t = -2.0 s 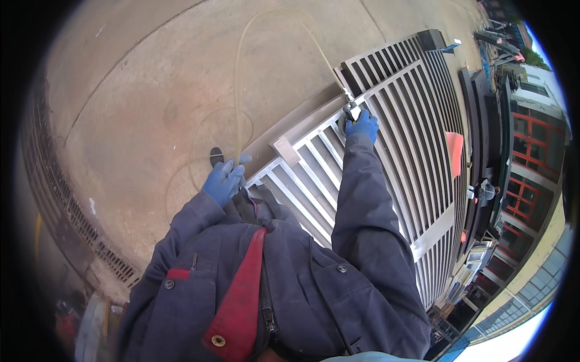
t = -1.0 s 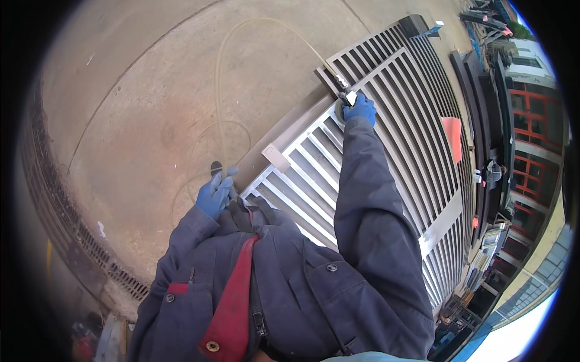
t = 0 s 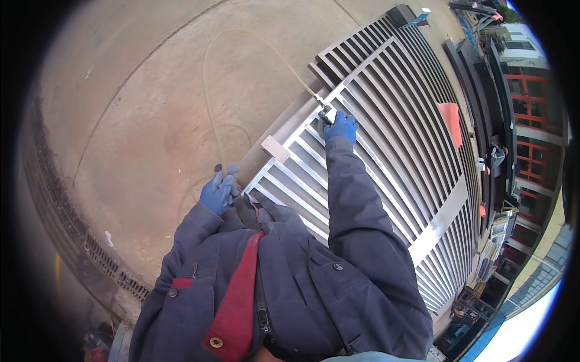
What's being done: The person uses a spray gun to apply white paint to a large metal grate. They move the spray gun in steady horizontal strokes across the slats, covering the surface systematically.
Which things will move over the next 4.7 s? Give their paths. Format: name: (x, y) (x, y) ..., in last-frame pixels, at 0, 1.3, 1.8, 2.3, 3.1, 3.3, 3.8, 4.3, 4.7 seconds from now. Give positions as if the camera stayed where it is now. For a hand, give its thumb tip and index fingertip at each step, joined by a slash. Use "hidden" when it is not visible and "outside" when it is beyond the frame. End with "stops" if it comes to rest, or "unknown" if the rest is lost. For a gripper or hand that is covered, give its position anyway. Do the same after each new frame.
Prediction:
silver and black handheld air tool: (328, 116) (380, 173) (351, 138) (370, 157) (350, 135) (377, 164) (325, 118) (361, 146) (369, 153)
translucent yellowish air hose: (212, 42) (334, 74) (269, 41) (319, 55) (265, 38) (328, 62) (225, 34) (308, 39) (319, 46)
left hand: (230, 176)/(236, 168) (253, 183)/(257, 177) (242, 179)/(246, 173) (244, 181)/(249, 175) (242, 180)/(247, 174) (252, 183)/(256, 178) (229, 177)/(236, 172) (244, 179)/(249, 174) (245, 181)/(250, 175)
right hand: (325, 126)/(337, 116) (378, 174)/(388, 173) (350, 147)/(360, 136) (365, 161)/(378, 157) (348, 145)/(357, 133) (372, 170)/(385, 164) (328, 129)/(337, 115) (359, 153)/(369, 145) (364, 157)/(377, 153)

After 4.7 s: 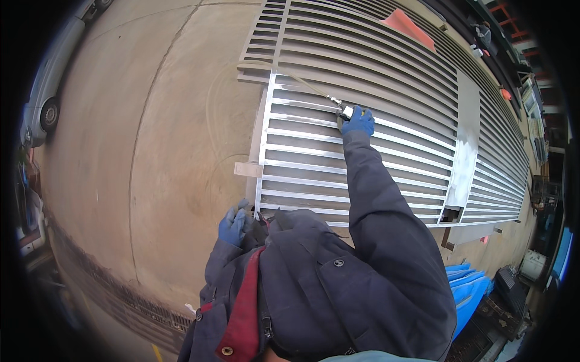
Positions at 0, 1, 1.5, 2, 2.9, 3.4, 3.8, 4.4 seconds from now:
silver and black handheld air tool: (346, 112) (363, 114) (290, 105) (345, 113) (331, 111) (273, 107) (362, 118) (296, 105)
translucent yellowish air hose: (220, 65) (237, 82) (153, 121) (203, 95) (192, 103) (144, 122) (235, 71) (169, 94)
left hand: (241, 210)/(245, 202) (246, 213)/(249, 205) (227, 218)/(232, 209) (241, 215)/(243, 205) (237, 220)/(240, 210) (233, 212)/(237, 204) (245, 207)/(249, 199) (243, 209)/(246, 201)
right hand: (344, 119)/(354, 107) (363, 123)/(373, 112) (294, 114)/(297, 98) (348, 126)/(352, 107) (331, 120)/(336, 105) (278, 114)/(281, 101) (360, 128)/(368, 112) (303, 111)/(304, 99)

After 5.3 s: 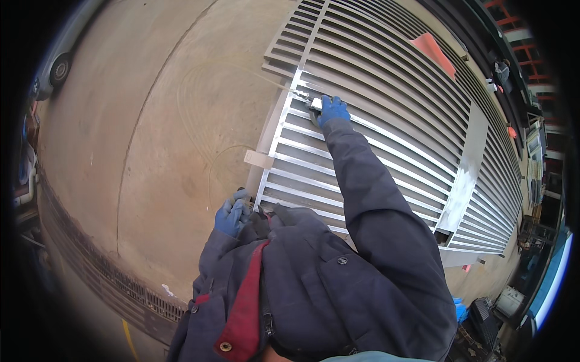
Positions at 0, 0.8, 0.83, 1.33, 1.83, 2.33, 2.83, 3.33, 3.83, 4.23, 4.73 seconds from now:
silver and black handheld air tool: (315, 105) (285, 102) (285, 103) (343, 114) (316, 113) (298, 109) (284, 110) (321, 117) (300, 120) (287, 113) (349, 129)
translucent yellowish air hose: (186, 72) (158, 91) (159, 88) (233, 56) (176, 94) (157, 113) (152, 112) (199, 74) (172, 84) (167, 83) (244, 53)
right hand: (316, 113)/(324, 99) (297, 111)/(299, 100) (294, 111)/(295, 99) (339, 120)/(352, 113) (320, 124)/(324, 108) (302, 118)/(305, 103) (285, 118)/(293, 105) (318, 125)/(331, 117) (307, 129)/(313, 118) (293, 124)/(300, 111) (346, 136)/(359, 131)

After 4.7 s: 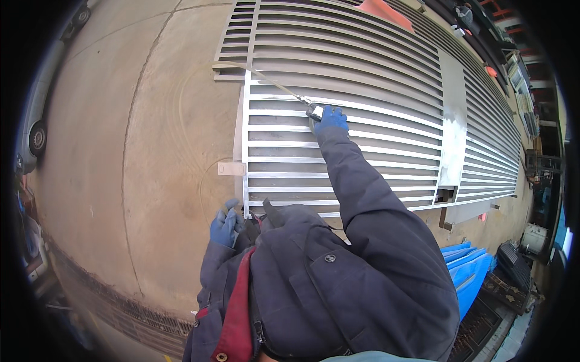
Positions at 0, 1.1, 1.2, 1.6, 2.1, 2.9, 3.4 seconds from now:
silver and black handheld air tool: (315, 112) (320, 113) (327, 112) (329, 112) (323, 113) (362, 109) (307, 101)
translucent yellowish air hose: (188, 74) (199, 68) (202, 70) (206, 70) (202, 63) (254, 55) (194, 61)
left hand: (232, 209)/(235, 201) (240, 206)/(242, 197) (238, 207)/(240, 197) (242, 204)/(244, 194) (250, 197)/(254, 190) (256, 205)/(258, 195) (240, 203)/(243, 194)
right hand: (314, 120)/(326, 111) (324, 121)/(331, 113) (327, 119)/(337, 113) (333, 120)/(343, 112) (327, 121)/(334, 114) (361, 115)/(371, 107) (309, 108)/(319, 100)

